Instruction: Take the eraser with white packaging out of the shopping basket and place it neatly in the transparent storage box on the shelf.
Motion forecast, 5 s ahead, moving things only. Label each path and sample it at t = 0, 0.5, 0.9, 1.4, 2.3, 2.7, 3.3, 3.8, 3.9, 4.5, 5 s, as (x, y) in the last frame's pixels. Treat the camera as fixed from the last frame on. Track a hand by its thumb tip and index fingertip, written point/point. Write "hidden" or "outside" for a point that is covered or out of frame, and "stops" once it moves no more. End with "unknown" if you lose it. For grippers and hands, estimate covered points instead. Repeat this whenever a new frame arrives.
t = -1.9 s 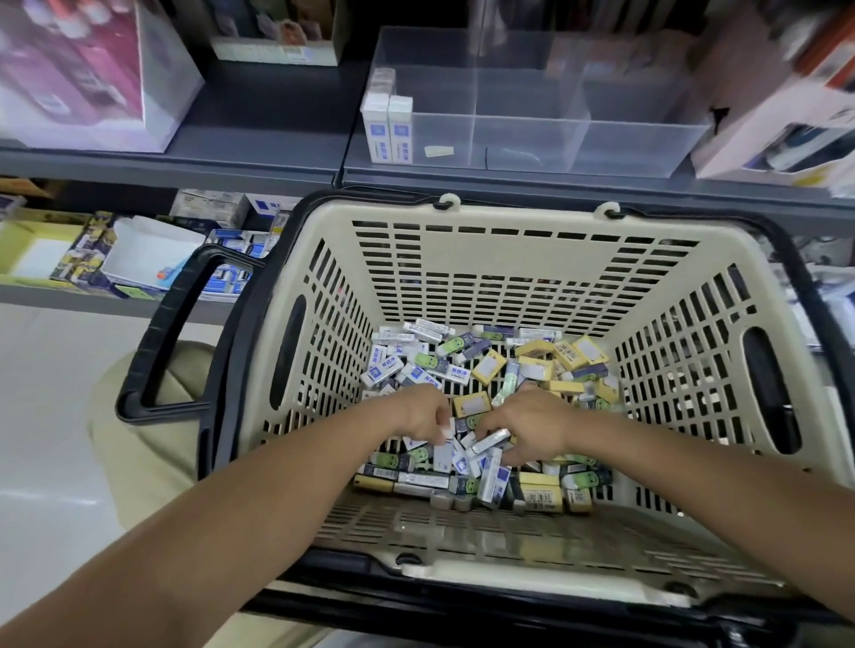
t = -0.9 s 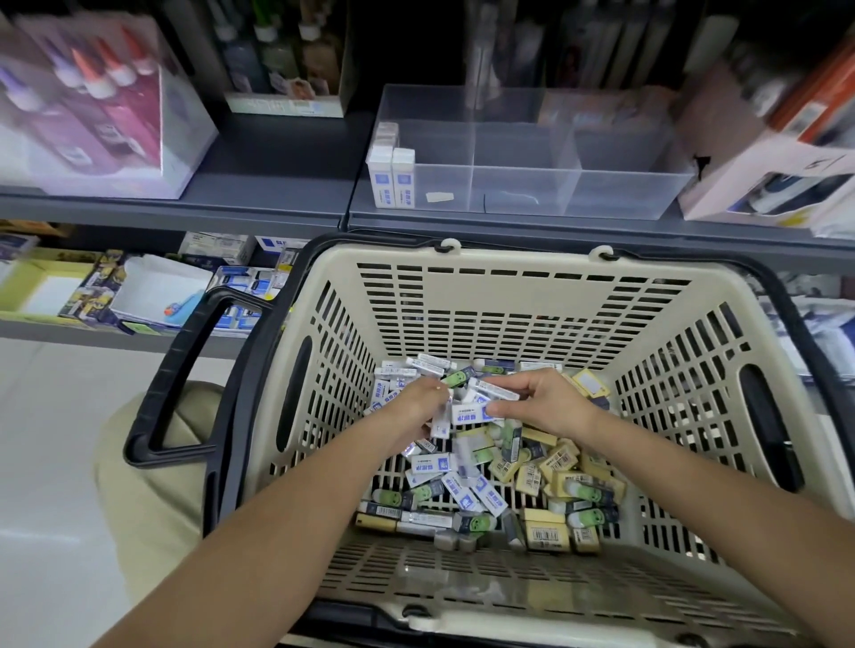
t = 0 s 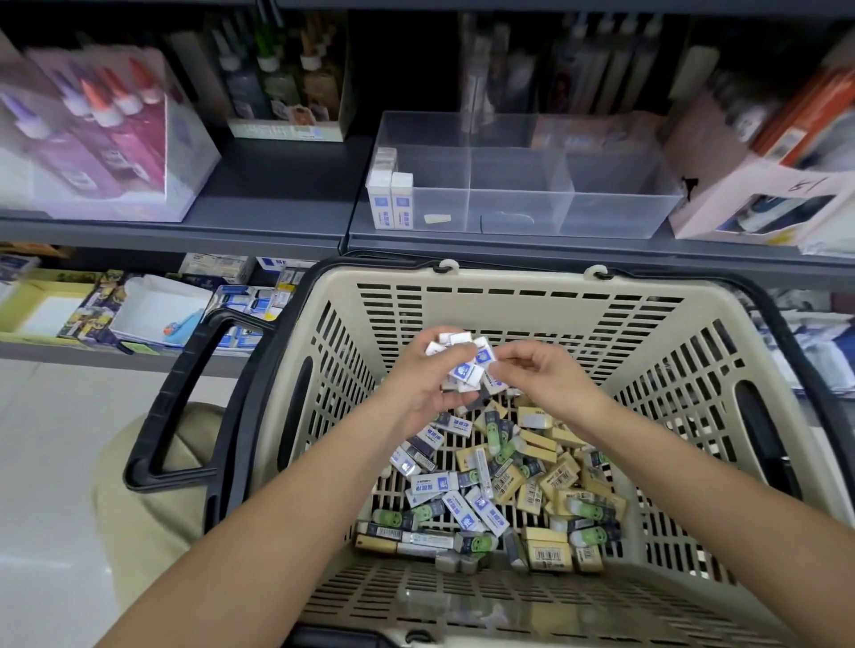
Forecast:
white eraser with blue label: (481, 357) (480, 309) (453, 195) (405, 176) (400, 170) stops
white eraser with blue label: hidden (446, 349) (393, 222) (360, 211) (386, 186) (417, 130) (409, 148) (403, 162) stops
white eraser with blue label: hidden hidden hidden hidden (370, 219) (364, 215) (372, 198) (412, 115) (414, 124) (405, 155) (405, 155)
white eraser with blue label: hidden hidden hidden hidden (350, 189) (346, 196) (353, 196) (361, 205) (362, 198) (369, 189) (415, 138)
left hand: (478, 350)/(467, 339) (474, 319)/(466, 294) (394, 184)/(386, 179) (368, 184)/(358, 176) (362, 172)/(372, 180) (357, 198)/(357, 184) (375, 182)/(374, 176) (358, 197)/(366, 189) (357, 194)/(363, 182) (365, 204)/(364, 177) (372, 196)/(365, 173)
right hand: (487, 365)/(478, 358) (480, 314)/(483, 289) (464, 176)/(464, 167) (405, 160)/(404, 165) (402, 185)/(406, 178) (432, 126)/(426, 111) (372, 157)/(372, 169) (422, 89)/(427, 93) (418, 102)/(424, 107) (403, 133)/(403, 142) (425, 122)/(421, 110)

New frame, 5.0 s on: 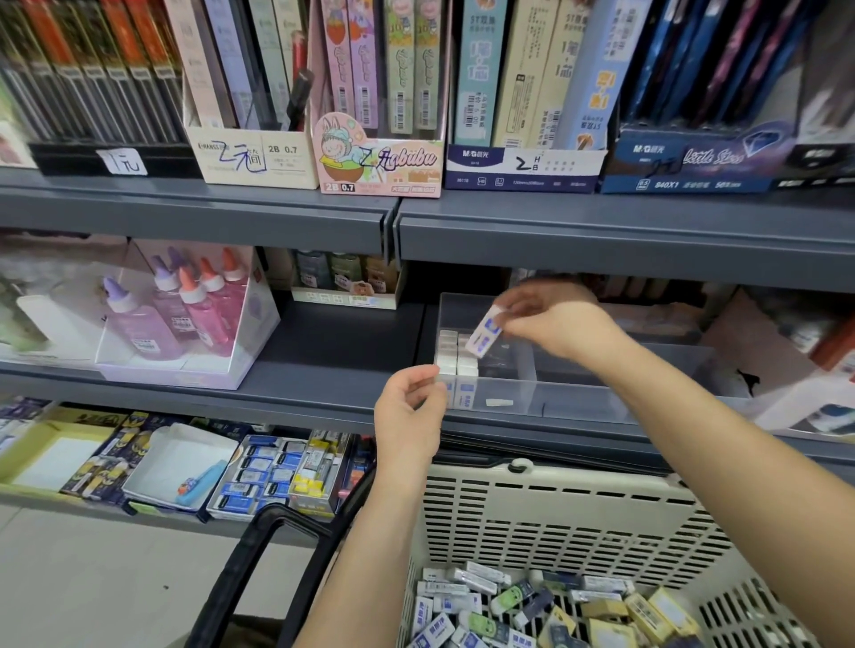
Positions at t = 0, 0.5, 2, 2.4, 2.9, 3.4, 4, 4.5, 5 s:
white eraser with blue label: (485, 333) (474, 326) (467, 332) stops
left hand: (442, 386)/(439, 366) (444, 386)/(440, 368) (483, 363)/(458, 335) (480, 383)/(445, 343) outside/(485, 569) outside/(468, 603) (482, 632)/(485, 623) (508, 622)/outside (473, 587)/(476, 608)
right hand: (496, 321)/(491, 309) (482, 317)/(471, 307) (485, 336)/(468, 326) (473, 350)/(476, 323) outside outside outside outside (479, 588)/(480, 561)

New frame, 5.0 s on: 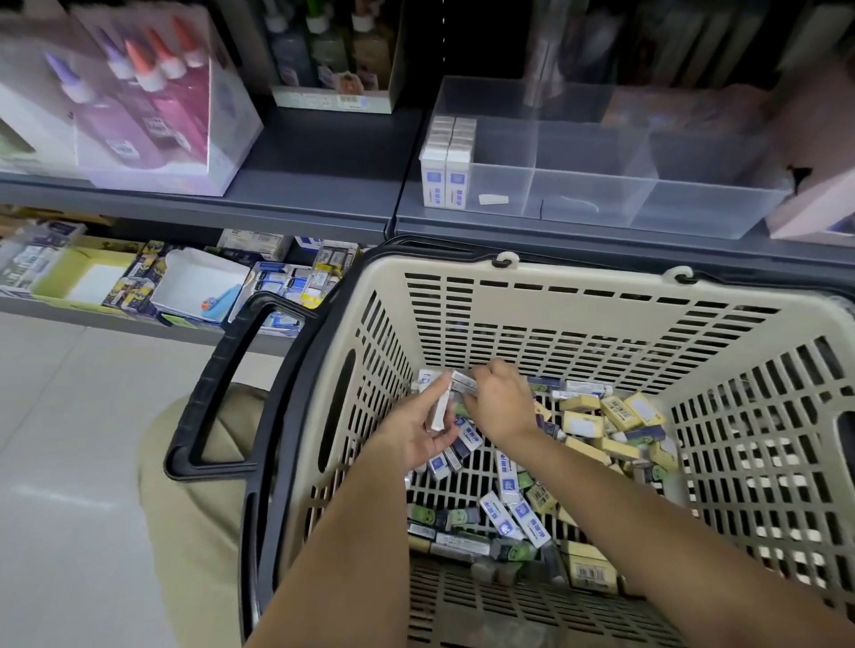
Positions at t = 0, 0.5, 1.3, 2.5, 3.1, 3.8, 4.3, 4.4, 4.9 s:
white eraser with blue label: hidden hidden hidden (515, 446) (532, 312) (533, 232) (514, 136) (515, 131) (477, 186)
white eraser with blue label: hidden hidden hidden (449, 380) (470, 274) (456, 225) (412, 183) (407, 190) (399, 186)
left hand: (458, 378)/(460, 396) (466, 379)/(469, 390) (474, 388)/(465, 391) (505, 390)/(487, 382) (534, 291)/(526, 277) (523, 244)/(511, 217) (472, 177)/(458, 169) (467, 179)/(455, 173) (458, 173)/(446, 165)
right hand: (467, 385)/(471, 367) (449, 413)/(452, 402) (459, 446)/(466, 414) (512, 447)/(519, 435) (524, 318)/(533, 281) (538, 201)/(527, 190) (542, 110)/(528, 87) (535, 105)/(513, 84) (461, 152)/(492, 173)

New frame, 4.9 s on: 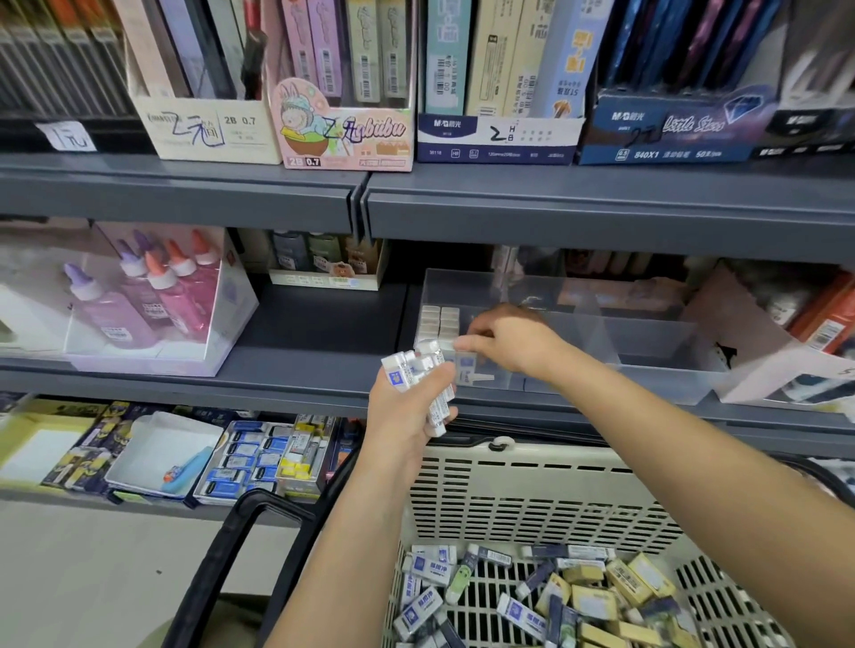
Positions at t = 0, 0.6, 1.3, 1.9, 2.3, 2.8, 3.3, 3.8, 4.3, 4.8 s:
white eraser with blue label: (436, 353) (469, 364) (471, 357) (467, 344) stops
white eraser with blue label: hidden hidden hidden hidden (453, 385) (479, 314) (491, 316) (474, 334) hidden hidden
white eraser with blue label: hidden hidden hidden hidden hidden (436, 406) (438, 409) (434, 408) (443, 400) (458, 366)
white eraser with blue label: (397, 375) (409, 377) (408, 376) (396, 372) (419, 377) (403, 373) (405, 374) (400, 374) (405, 372) (410, 375)
left hand: (452, 365)/(439, 354) (460, 374)/(455, 362) (463, 373)/(447, 359) (439, 364)/(432, 363) (461, 380)/(454, 364) (447, 359)/(439, 361) (444, 357)/(438, 361) (440, 357)/(433, 362) (440, 351)/(444, 353) (446, 356)/(461, 358)
right hand: (449, 339)/(477, 354) (473, 337)/(470, 343) (482, 340)/(480, 339) (469, 334)/(462, 333) (442, 357)/(448, 367) (491, 295)/(493, 289) (501, 291)/(479, 282) (460, 316)/(473, 326) (434, 354)/(439, 352) (460, 368)/(467, 350)

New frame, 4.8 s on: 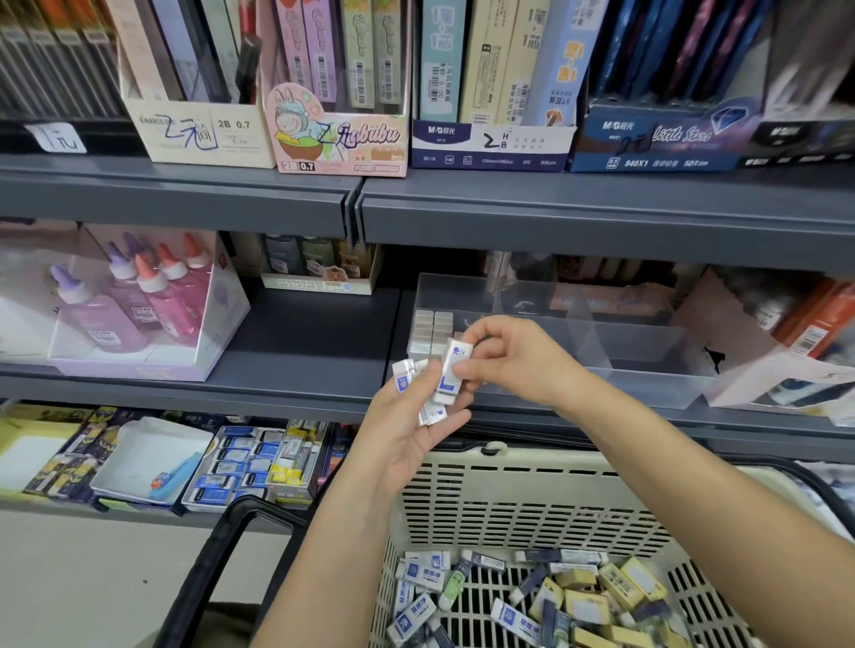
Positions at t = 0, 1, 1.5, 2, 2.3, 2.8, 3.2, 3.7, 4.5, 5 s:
white eraser with blue label: (452, 370) (475, 390) (475, 310) (462, 330) stops
white eraser with blue label: (432, 410) (411, 366) (416, 368) (425, 392) (444, 371) (466, 372) (466, 375) (475, 300) (467, 314) (462, 322)
white eraser with blue label: (403, 379) (395, 379) (398, 379) (402, 375) (424, 383) (428, 390) (414, 376) (425, 390) (434, 378) (462, 373)
left hand: (440, 361)/(454, 362) (450, 372)/(441, 360) (444, 371)/(438, 361) (440, 377)/(437, 367) (456, 379)/(459, 366) (464, 379)/(462, 368) (429, 353)/(451, 363) (415, 354)/(446, 356) (427, 361)/(437, 350) (465, 381)/(460, 365)
right hand: (453, 372)/(460, 354) (460, 383)/(443, 368) (482, 298)/(480, 293) (460, 331)/(456, 322) (453, 349)/(450, 350) (477, 350)/(472, 350) (484, 364)/(482, 352) (490, 286)/(481, 279) (436, 344)/(434, 349) (474, 346)/(467, 355)

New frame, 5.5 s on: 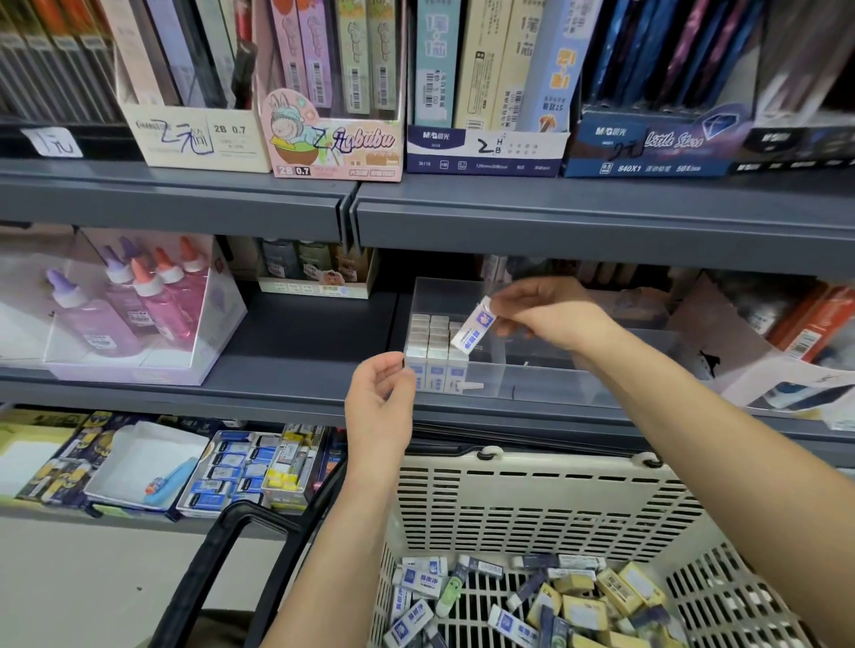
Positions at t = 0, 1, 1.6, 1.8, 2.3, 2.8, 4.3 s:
white eraser with blue label: (473, 326) (467, 297) (458, 322) stops
bunch of white erasers: hidden hidden hidden hidden (421, 647) hidden (454, 609)
left hand: (408, 370)/(403, 354) (425, 378)/(412, 358) (421, 376)/(401, 359) (422, 378)/(403, 363) (479, 500)/(485, 494) outside (478, 605)/(469, 595)
right hand: (489, 304)/(489, 305) (473, 279)/(468, 278) (478, 319)/(465, 327) (477, 320)/(461, 327) (528, 489)/(531, 485) outside (510, 620)/(525, 611)

